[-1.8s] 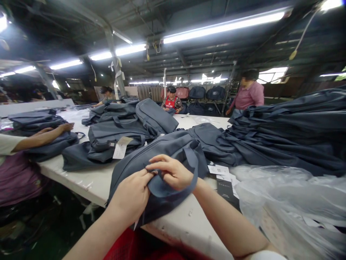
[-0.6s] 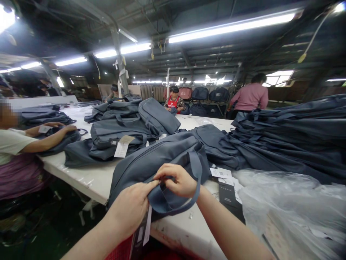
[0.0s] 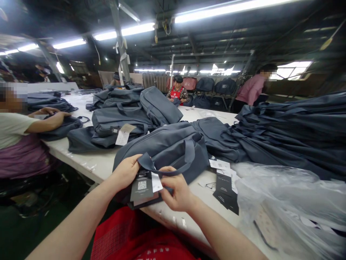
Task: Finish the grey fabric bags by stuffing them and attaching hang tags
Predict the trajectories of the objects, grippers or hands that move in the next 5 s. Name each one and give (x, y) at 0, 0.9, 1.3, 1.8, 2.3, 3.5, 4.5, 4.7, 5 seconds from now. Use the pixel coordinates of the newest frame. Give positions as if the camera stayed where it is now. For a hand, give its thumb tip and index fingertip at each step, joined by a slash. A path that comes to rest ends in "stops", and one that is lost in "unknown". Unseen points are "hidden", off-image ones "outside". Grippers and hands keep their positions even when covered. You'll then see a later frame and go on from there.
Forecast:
grey fabric bag: (162, 157) (160, 160) (159, 160) (159, 157) (159, 156) (161, 158) (163, 159) (154, 160) (155, 168)
black and white hang tags: (145, 187) (149, 180) (158, 183) (161, 172) (166, 167) (168, 159) (156, 179) (166, 202) (162, 202)
left hand: (146, 158)/(151, 160) (142, 158)/(145, 157) (146, 166)/(150, 162) (143, 164)/(147, 159) (144, 167)/(150, 166) (142, 156)/(146, 152) (145, 157)/(151, 149) (155, 198)/(163, 183) (157, 216)/(166, 196)
right hand: (161, 189)/(158, 194) (140, 253)/(138, 195) (138, 233)/(145, 188) (159, 199)/(156, 179) (170, 186)/(165, 170) (178, 172)/(172, 160) (166, 199)/(161, 192) (184, 174)/(182, 155) (182, 156)/(177, 135)

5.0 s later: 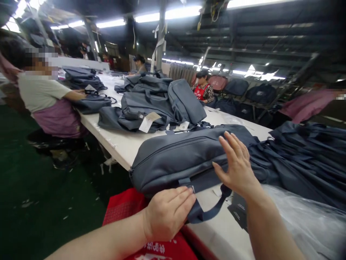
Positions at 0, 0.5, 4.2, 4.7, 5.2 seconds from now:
grey fabric bag: (187, 165) (189, 166) (142, 85) stops
black and white hang tags: (191, 202) (184, 199) hidden hidden hidden
grey fabric bag: (254, 152) (254, 152) (258, 115) (186, 150) (181, 159)
left hand: (186, 214)/(197, 197) (188, 163)/(184, 139) unknown
right hand: (216, 161)/(219, 138) (217, 170)/(209, 158) (291, 100)/(282, 106) (189, 161)/(189, 166) (186, 168)/(180, 173)

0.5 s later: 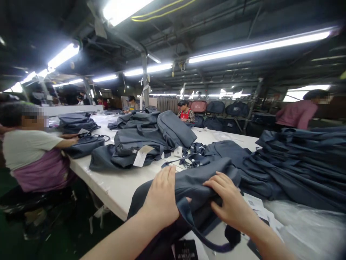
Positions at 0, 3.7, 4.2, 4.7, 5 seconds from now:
grey fabric bag: (187, 202) (133, 124) stops
grey fabric bag: (230, 159) (226, 143) (177, 187) (168, 204) (166, 190)
right hand: (215, 200)/(204, 188) (251, 123)/(248, 127) (187, 194)/(188, 200) (183, 207)/(179, 214) (167, 198)/(173, 207)

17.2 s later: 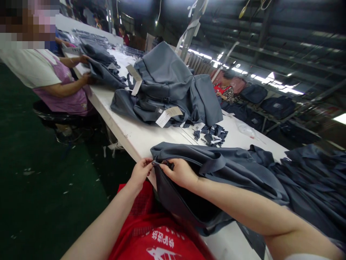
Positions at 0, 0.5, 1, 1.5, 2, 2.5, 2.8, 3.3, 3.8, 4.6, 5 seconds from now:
grey fabric bag: (208, 184) (211, 185) (209, 188) (213, 186) (212, 186) (214, 188) (211, 184) (205, 176) (205, 174) (231, 168) (208, 155)
left hand: (155, 161)/(154, 162) (157, 162)/(158, 162) (156, 162)/(155, 160) (193, 157)/(189, 157) (195, 153)/(187, 154) (197, 152)/(188, 153) (194, 148)/(186, 149) (237, 221)/(239, 214) (245, 209)/(243, 207) (224, 135)/(223, 129) (173, 127)/(167, 122)
right hand: (161, 165)/(162, 168) (161, 158)/(163, 160) (163, 165)/(162, 164) (180, 213)/(177, 195) (254, 219)/(258, 184) (275, 179)/(278, 171) (243, 207)/(260, 180) (248, 191)/(246, 182) (255, 192)/(253, 184) (277, 178)/(278, 175) (260, 154)/(261, 146)

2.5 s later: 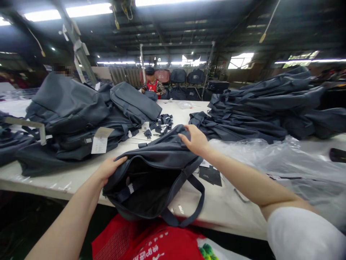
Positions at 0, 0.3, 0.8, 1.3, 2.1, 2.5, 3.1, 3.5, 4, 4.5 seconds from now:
grey fabric bag: (154, 172) (153, 170) (147, 168) (148, 166) (146, 152) (140, 151) (152, 146) (149, 153) (146, 152) (141, 151)
black and white hang tags: (208, 173) (208, 173) (208, 173) (208, 173) (208, 173) (208, 173) (208, 173) (208, 173) (209, 166) (193, 161)
left hand: (129, 155)/(128, 160) (127, 153)/(126, 157) (177, 181)/(178, 175) (184, 167)/(184, 166) (123, 134)/(123, 128) (94, 151)/(90, 149) (130, 141)/(127, 142) (130, 151)/(127, 149) (120, 154)/(117, 151) (114, 150)/(109, 154)
right hand: (179, 136)/(181, 129) (177, 168)/(175, 143) (181, 153)/(180, 148) (184, 150)/(182, 146) (173, 137)/(173, 135) (168, 125)/(167, 120) (184, 114)/(188, 107) (192, 150)/(195, 152) (192, 161)/(194, 161) (205, 143)/(202, 146)

